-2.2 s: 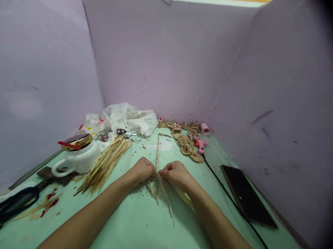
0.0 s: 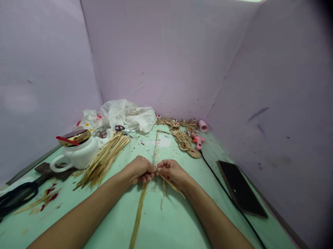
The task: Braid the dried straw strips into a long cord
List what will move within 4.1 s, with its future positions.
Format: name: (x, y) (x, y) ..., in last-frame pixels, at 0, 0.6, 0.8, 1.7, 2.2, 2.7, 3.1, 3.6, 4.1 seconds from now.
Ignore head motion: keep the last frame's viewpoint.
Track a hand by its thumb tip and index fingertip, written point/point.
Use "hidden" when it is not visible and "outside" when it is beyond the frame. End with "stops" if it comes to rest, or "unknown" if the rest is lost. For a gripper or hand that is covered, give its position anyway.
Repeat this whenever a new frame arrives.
left hand: (158, 171)/(156, 174) (156, 172)/(152, 173) (156, 172)/(153, 174) (154, 173)/(152, 174) (155, 173)/(154, 175) (154, 175)/(153, 178) (145, 156)/(146, 157) (146, 157)/(145, 159) (152, 175)/(148, 178)
right hand: (157, 172)/(157, 169) (160, 173)/(160, 177) (159, 178)/(157, 181) (157, 172)/(159, 173) stops

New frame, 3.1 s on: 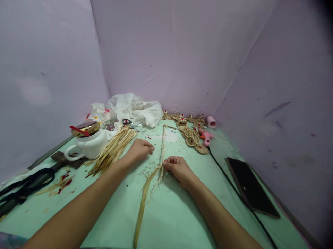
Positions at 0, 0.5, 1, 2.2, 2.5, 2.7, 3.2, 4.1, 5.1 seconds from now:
left hand: (153, 150)/(153, 151) (153, 150)/(152, 152) (159, 167)/(156, 170) (162, 164)/(158, 168) (162, 168)/(160, 172) (166, 171)/(164, 175) (164, 162)/(166, 162) (164, 165)/(162, 165) (162, 168)/(162, 168)
right hand: (163, 164)/(165, 167) (164, 164)/(166, 167) (164, 164)/(166, 167) (165, 164)/(167, 166) (165, 165)/(166, 166) (166, 166)/(166, 166) (165, 164)/(168, 166) (168, 166)/(167, 167) (167, 170)/(166, 175)

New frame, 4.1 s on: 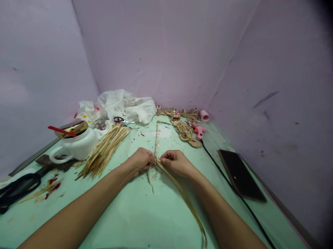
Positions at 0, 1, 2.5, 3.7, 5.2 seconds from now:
left hand: (157, 162)/(155, 162) (156, 165)/(155, 165) (159, 172)/(158, 175) (155, 165)/(148, 170) (114, 142)/(113, 142)
right hand: (161, 162)/(160, 163) (160, 166)/(160, 171) (156, 161)/(158, 163) (152, 176)/(149, 179) (155, 163)/(158, 165)

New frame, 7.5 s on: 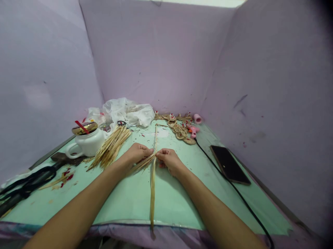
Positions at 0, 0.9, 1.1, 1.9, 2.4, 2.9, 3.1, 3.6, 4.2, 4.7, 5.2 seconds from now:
long dried straw strip: (136, 168) (134, 172) (123, 185) (155, 197) (161, 194) (177, 196) (179, 195) (177, 201) (182, 198) (183, 195) (177, 200)
left hand: (155, 151)/(149, 158) (154, 158)/(151, 159) (154, 157)/(150, 157) (161, 156)/(155, 159) (158, 158)/(152, 158) (159, 158)/(157, 161) (158, 159)/(157, 161) (157, 159)/(152, 157) (157, 159)/(153, 158) (158, 158)/(152, 159) (154, 160)/(153, 164)
right hand: (155, 154)/(158, 157) (156, 155)/(157, 157) (155, 156)/(156, 157) (157, 156)/(159, 157) (157, 155)/(159, 159) (159, 159)/(160, 161) (160, 159)/(160, 160) (160, 161)/(157, 163) (155, 163)/(157, 168) (156, 158)/(158, 159) (158, 156)/(160, 160)

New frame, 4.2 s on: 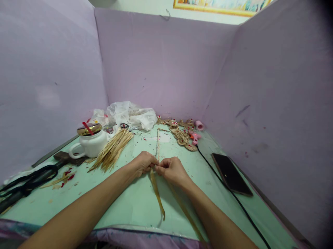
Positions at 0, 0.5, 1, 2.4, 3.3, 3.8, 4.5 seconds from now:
long dried straw strip: (182, 206) (183, 202) (177, 207) hidden (152, 199) (154, 192) (154, 199)
left hand: (158, 164)/(155, 163) (159, 163)/(154, 163) (155, 164)/(155, 169) (157, 164)/(153, 164) (137, 148)/(138, 150) (122, 142)/(120, 141) (138, 166)/(139, 168)
right hand: (157, 167)/(158, 173) (158, 162)/(160, 164) (159, 161)/(162, 165) (158, 171)/(157, 174) (158, 164)/(161, 169) stops

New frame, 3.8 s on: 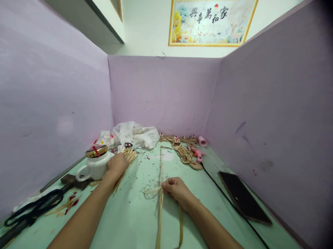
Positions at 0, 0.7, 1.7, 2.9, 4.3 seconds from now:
long dried straw strip: (160, 220) (160, 229) (160, 231) (158, 233) (152, 229)
long dried straw strip: hidden (131, 199) (138, 202) (150, 231) (166, 229)
left hand: (126, 162)/(124, 162) (142, 189)/(143, 192) (155, 193)/(157, 196) (164, 188)/(165, 189) (162, 190)/(164, 193)

